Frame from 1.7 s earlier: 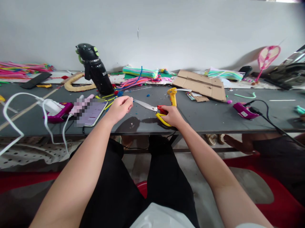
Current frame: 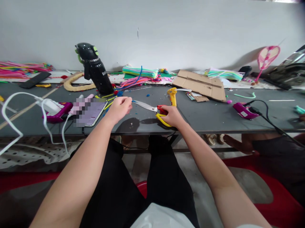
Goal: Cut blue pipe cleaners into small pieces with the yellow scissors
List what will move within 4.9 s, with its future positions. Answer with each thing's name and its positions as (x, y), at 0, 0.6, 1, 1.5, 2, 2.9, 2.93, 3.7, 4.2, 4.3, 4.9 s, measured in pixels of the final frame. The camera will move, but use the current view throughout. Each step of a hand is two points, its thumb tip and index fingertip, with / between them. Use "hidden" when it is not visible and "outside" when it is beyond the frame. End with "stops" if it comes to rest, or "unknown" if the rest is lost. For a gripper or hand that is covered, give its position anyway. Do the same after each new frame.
left hand: (133, 100)/(126, 107) (133, 100)/(126, 106) (133, 101)/(126, 106) (133, 101)/(126, 107) (133, 99)/(127, 107) (133, 99)/(130, 107) stops

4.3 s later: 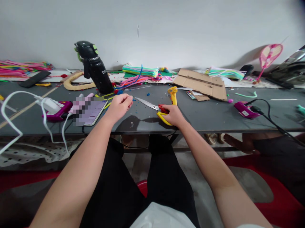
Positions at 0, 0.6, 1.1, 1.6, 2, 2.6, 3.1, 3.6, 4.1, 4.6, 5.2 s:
yellow and red handled scissors: (158, 108) (157, 109) (157, 109) (158, 109) (158, 108) (158, 109) (157, 109) (162, 105) (178, 113) (164, 110) (151, 105)
short blue pipe cleaner piece: (134, 99) (135, 99) (135, 100) (135, 100) (122, 101) (110, 112) (109, 111) (109, 111) (109, 111) hidden hidden
short blue pipe cleaner piece: (148, 94) (148, 94) (148, 94) (148, 94) (148, 94) (148, 94) (148, 94) (148, 94) (149, 93) (133, 92) (127, 99)
left hand: (133, 98)/(131, 105) (134, 98)/(132, 105) (134, 98)/(132, 105) (134, 98)/(132, 105) (120, 100)/(120, 105) (109, 113)/(106, 118) (103, 101)/(101, 105) (138, 97)/(136, 101) (148, 94)/(147, 95) (132, 94)/(131, 94) (125, 102)/(125, 105)
right hand: (159, 115)/(166, 115) (160, 115)/(166, 115) (160, 115)/(166, 115) (161, 115)/(166, 115) (161, 114)/(167, 114) (161, 115)/(165, 115) (160, 115)/(164, 115) (160, 111)/(166, 112) (178, 119)/(181, 116) (164, 117)/(169, 114) (150, 112)/(156, 110)

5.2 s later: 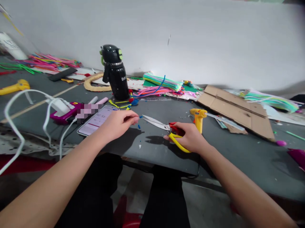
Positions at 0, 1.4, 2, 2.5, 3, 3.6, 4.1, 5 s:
right hand: (166, 138)/(174, 135) (168, 140)/(181, 139) stops

